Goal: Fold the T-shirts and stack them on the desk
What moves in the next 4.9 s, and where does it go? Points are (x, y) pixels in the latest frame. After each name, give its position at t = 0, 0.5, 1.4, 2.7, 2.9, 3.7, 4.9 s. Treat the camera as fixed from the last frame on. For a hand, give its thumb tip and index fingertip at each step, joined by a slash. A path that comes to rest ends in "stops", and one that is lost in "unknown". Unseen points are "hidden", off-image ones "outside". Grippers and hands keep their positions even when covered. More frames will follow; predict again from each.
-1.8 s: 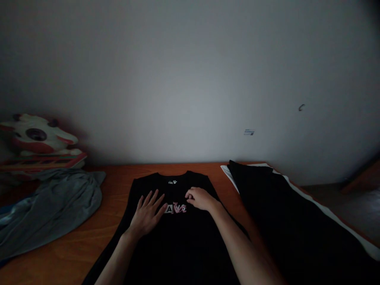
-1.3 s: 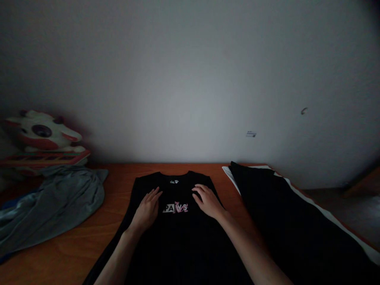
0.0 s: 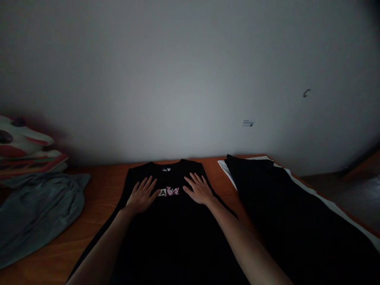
black T-shirt with pink chest print: (167, 220) (169, 216) (174, 223) (175, 231) (175, 231) (175, 231) (175, 237)
left hand: (157, 192)/(156, 180) (158, 189)/(157, 178) (159, 201)/(159, 193) (141, 225)/(141, 216) (109, 276)/(111, 259) (110, 250)/(103, 251) (96, 268)/(102, 263)
right hand: (184, 187)/(184, 178) (184, 184)/(185, 175) (191, 188)/(192, 178) (207, 211)/(211, 195) (207, 210)/(211, 197) (244, 233)/(238, 225) (247, 234)/(245, 233)

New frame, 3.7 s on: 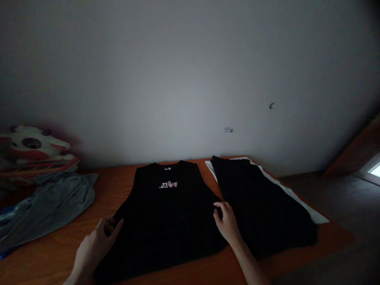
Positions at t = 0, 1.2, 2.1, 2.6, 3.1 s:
left hand: (120, 222)/(114, 224) (112, 229)/(114, 229) (116, 218)/(114, 217) (82, 228)/(78, 225) (93, 248)/(92, 247)
right hand: (217, 209)/(214, 205) (218, 208)/(218, 209) (218, 202)/(219, 208) (227, 212)/(225, 203) (226, 217)/(228, 220)

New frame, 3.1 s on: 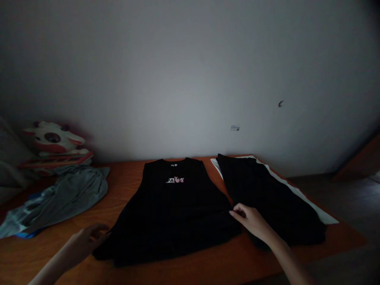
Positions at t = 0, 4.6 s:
black T-shirt with pink chest print: (174, 210) (172, 231)
right hand: (231, 211)/(233, 215) (245, 238)/(251, 245)

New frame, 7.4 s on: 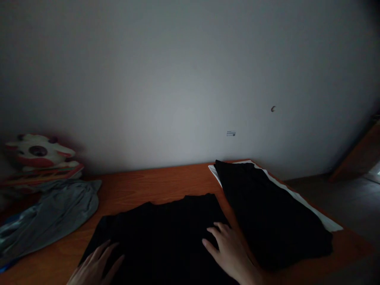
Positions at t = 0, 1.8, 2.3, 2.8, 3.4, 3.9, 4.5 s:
black T-shirt with pink chest print: (161, 245) (180, 238) (199, 246) (257, 212) (254, 227) stops
right hand: (204, 238)/(206, 230) (211, 209)/(210, 205) (225, 228)/(225, 221) (302, 215)/(309, 216) (204, 212)/(204, 210) (181, 201)/(182, 203) (180, 204)/(181, 205)

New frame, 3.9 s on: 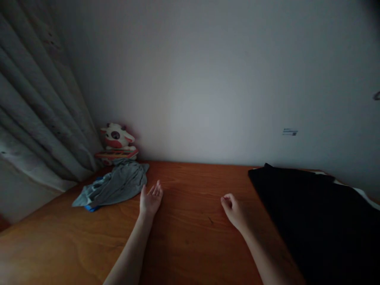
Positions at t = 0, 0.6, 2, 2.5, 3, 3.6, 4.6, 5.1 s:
grey T-shirt: (118, 184) (118, 184) (238, 196) (229, 212) (202, 224) (200, 228) (191, 207) (206, 231)
left hand: (147, 186)/(154, 182) (131, 191)/(136, 181) (187, 205)/(189, 199) (189, 196)/(189, 197) (189, 191)/(185, 184) (187, 193)/(177, 182) unknown
right hand: (222, 197)/(222, 200) (221, 200)/(221, 202) (247, 190)/(232, 186) unknown

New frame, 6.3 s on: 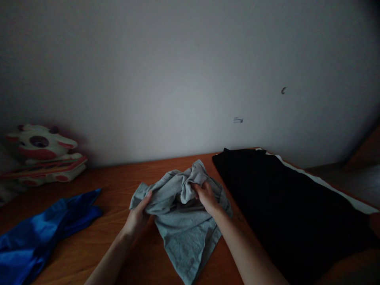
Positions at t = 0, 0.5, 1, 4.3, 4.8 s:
grey T-shirt: (181, 210) (175, 227) (164, 190) (173, 223) (175, 229)
right hand: (190, 183)/(192, 188) (214, 172)/(209, 170) (188, 190)/(193, 182) unknown

